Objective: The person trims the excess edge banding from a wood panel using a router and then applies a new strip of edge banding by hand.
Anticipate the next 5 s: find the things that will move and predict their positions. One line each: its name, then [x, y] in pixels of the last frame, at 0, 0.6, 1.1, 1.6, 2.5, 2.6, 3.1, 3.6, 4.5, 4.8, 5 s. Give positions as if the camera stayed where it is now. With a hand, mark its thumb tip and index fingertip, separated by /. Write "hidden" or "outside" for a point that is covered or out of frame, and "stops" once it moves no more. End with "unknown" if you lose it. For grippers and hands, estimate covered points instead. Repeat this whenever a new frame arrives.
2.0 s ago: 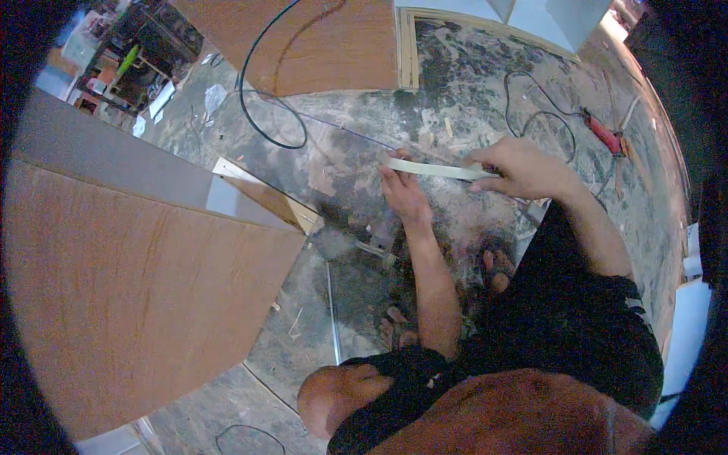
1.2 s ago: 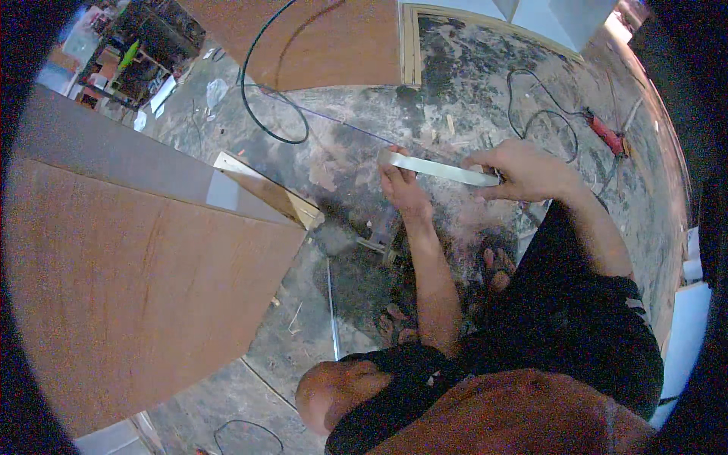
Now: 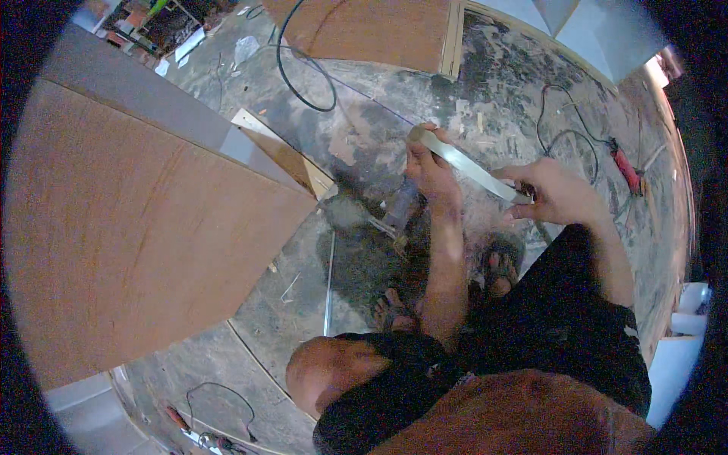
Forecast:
pale edge banding strip: [469, 167] [461, 172] [464, 166] [463, 158] [466, 156] [461, 156] [459, 153] [472, 151] [443, 166] [501, 83] [654, 146]
left hand: [407, 140]/[424, 129] [408, 137]/[429, 127] [420, 134]/[433, 120] [412, 135]/[430, 112] [400, 144]/[410, 120] [396, 145]/[408, 118] [393, 148]/[403, 118] [393, 149]/[406, 122] [374, 169]/[388, 139] [385, 155]/[403, 119] [387, 155]/[409, 116]
right hand: [510, 215]/[491, 172] [516, 210]/[497, 179] [514, 205]/[498, 180] [514, 200]/[501, 173] [509, 199]/[499, 162] [508, 201]/[499, 162] [509, 193]/[500, 160] [512, 188]/[508, 154] [494, 185]/[498, 173] [565, 136]/[555, 129] [548, 181]/[541, 173]

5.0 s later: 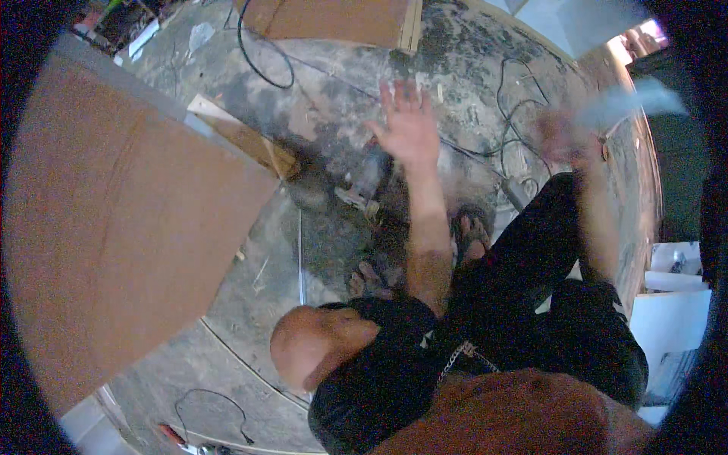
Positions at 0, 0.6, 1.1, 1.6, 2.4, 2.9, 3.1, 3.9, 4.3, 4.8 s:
pale edge banding strip: [620, 105] [625, 112] [615, 112] [572, 80] [501, 46] [570, 61] [499, 47] [406, 118] [405, 119] [399, 120]
left hand: [353, 122]/[374, 82] [336, 125]/[353, 78] [359, 128]/[362, 87] [363, 127]/[371, 85] [334, 126]/[350, 86] [355, 110]/[388, 70] [379, 101]/[418, 60] [373, 119]/[404, 108] [371, 119]/[394, 103] [370, 117]/[386, 98]
right hand: [517, 138]/[509, 131] [535, 129]/[527, 121] [515, 119]/[518, 123] [501, 112]/[506, 110] [536, 72]/[526, 69] [515, 80]/[507, 80] [538, 82]/[546, 73] [452, 135]/[465, 136] [457, 152]/[465, 137] [451, 160]/[459, 140]

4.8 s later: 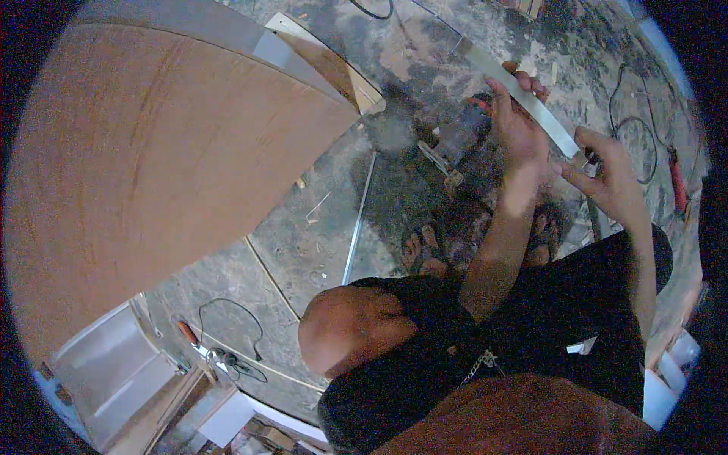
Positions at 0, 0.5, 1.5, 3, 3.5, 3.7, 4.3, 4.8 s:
pale edge banding strip: [521, 96] [530, 97] [538, 111] [537, 113] [537, 113] [527, 114] [630, 150] [590, 202]
left hand: [488, 79]/[511, 63] [499, 76]/[486, 49] [491, 72]/[485, 54] [485, 75]/[486, 57] [482, 76]/[474, 51] [478, 74]/[472, 52] [512, 47]/[515, 45] [471, 227]/[467, 192]
right hand: [565, 168]/[580, 148] [565, 174]/[577, 156] [569, 189]/[586, 171] [569, 192]/[584, 170] [571, 191]/[583, 172] [567, 190]/[578, 173] [662, 137]/[648, 137] [596, 187]/[589, 189]

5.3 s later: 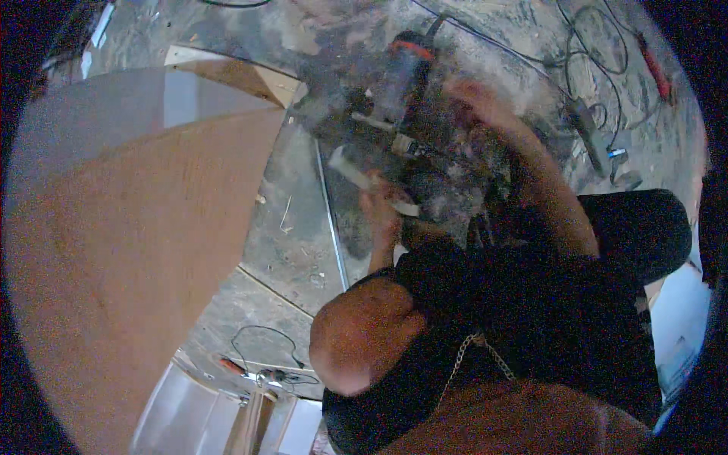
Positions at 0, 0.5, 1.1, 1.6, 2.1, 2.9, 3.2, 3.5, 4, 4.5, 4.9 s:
pale edge banding strip: [371, 184] [363, 150] [354, 147] [362, 151] [391, 173] [399, 183] [402, 182] [401, 179] [397, 178] [390, 163] [394, 172]
gray and red trim router: [400, 84] [379, 91] [379, 92] [382, 97] [396, 90] [389, 84] stops
left hand: [377, 176]/[380, 169] [374, 158]/[377, 151] [364, 157]/[369, 149] [357, 155]/[376, 151] [360, 151]/[398, 164] [374, 151]/[410, 175] [377, 149]/[410, 172] [378, 149]/[410, 169] [383, 152]/[411, 158] [389, 156]/[405, 157] [380, 155]/[405, 154]
right hand: [442, 87]/[439, 101] [387, 96]/[383, 88] [370, 86]/[381, 73] [384, 88]/[380, 90] [414, 92]/[426, 84] [383, 125]/[363, 101] [387, 125]/[370, 105] [386, 122]/[375, 114] [387, 123]/[376, 118] [387, 129]/[368, 120] [382, 125]/[370, 119]

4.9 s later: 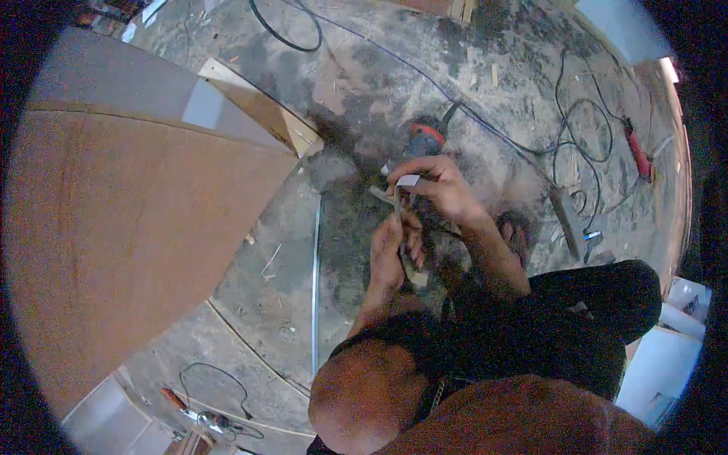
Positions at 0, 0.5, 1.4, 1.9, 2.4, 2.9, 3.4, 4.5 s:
pale edge banding strip: [403, 237] [399, 238] [396, 241] [398, 240] [396, 239] [397, 239] [383, 235] [373, 238]
small white laminate scrap: [407, 181] [404, 182] [398, 184] [399, 182] [395, 183] [396, 180] [386, 170] hidden

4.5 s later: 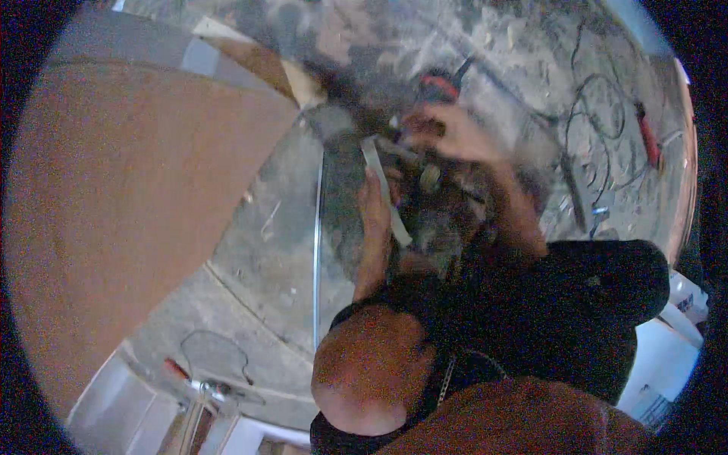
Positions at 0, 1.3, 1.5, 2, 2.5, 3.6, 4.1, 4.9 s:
pale edge banding strip: [384, 191] [396, 142] [384, 145] [385, 156] [397, 158] [395, 153] stops
gray and red trim router: [428, 109] [423, 109] [420, 111] [411, 110] [423, 100] stops
left hand: [376, 171]/[397, 175] [400, 154]/[398, 146] [379, 148]/[382, 139] [371, 127]/[375, 119] [394, 164]/[393, 157] [417, 189]/[421, 176] [415, 192]/[423, 182] [408, 188]/[416, 176]
right hand: [418, 149]/[417, 126] [389, 127]/[380, 109] [390, 127]/[380, 105] [385, 128]/[373, 105] [379, 128]/[370, 107] [370, 121]/[363, 104] [366, 123]/[354, 102] [364, 119]/[355, 109]

